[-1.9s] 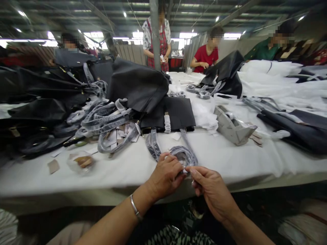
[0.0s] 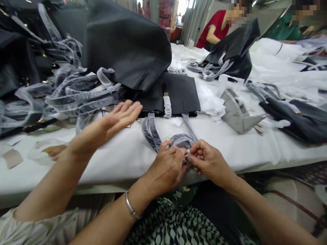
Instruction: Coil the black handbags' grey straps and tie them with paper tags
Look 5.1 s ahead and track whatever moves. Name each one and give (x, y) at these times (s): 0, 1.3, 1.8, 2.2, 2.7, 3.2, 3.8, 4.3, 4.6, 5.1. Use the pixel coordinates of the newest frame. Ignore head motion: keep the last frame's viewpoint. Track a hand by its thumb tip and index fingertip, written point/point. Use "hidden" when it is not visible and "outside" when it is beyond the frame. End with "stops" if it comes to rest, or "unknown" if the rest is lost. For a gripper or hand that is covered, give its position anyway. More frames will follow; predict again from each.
coiled grey plastic-wrapped strap: (181, 146) hidden (184, 149) (187, 149) (189, 148) (186, 149) (185, 147) (183, 146) (183, 146) (188, 148)

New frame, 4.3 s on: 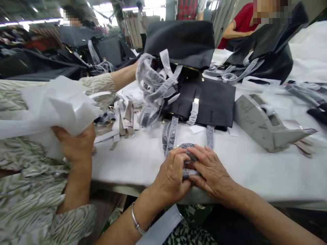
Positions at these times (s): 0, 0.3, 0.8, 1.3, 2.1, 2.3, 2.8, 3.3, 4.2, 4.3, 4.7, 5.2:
coiled grey plastic-wrapped strap: (188, 160) (187, 160) (192, 162) (194, 162) (192, 161) (192, 161) (190, 161) (189, 162) (186, 158) (187, 157) (187, 159) (187, 160)
left hand: (190, 178)/(190, 163) (190, 178)/(189, 162) (188, 180)/(190, 165) (192, 185)/(191, 165) (186, 176)/(193, 167) (186, 174)/(192, 166) (189, 178)/(190, 170) (192, 179)/(193, 172) (191, 176)/(190, 175) (191, 176)/(190, 175) (190, 176)/(192, 175) (192, 180)/(193, 173)
right hand: (190, 174)/(183, 163) (190, 176)/(182, 165) (244, 185)/(240, 177) (225, 183)/(219, 175) (310, 141)/(305, 133) (307, 118)/(298, 125) (306, 121)/(307, 122) unknown

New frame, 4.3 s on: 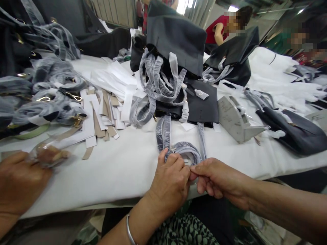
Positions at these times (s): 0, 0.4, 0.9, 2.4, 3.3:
left hand: (191, 176)/(190, 175) (190, 176)/(191, 174) (191, 179)/(192, 172) (190, 177)/(188, 168) (187, 180)/(182, 165)
right hand: (191, 169)/(191, 180) (194, 176)/(191, 184) (193, 182)/(192, 192) (195, 183)/(204, 195) (208, 104)/(209, 111)

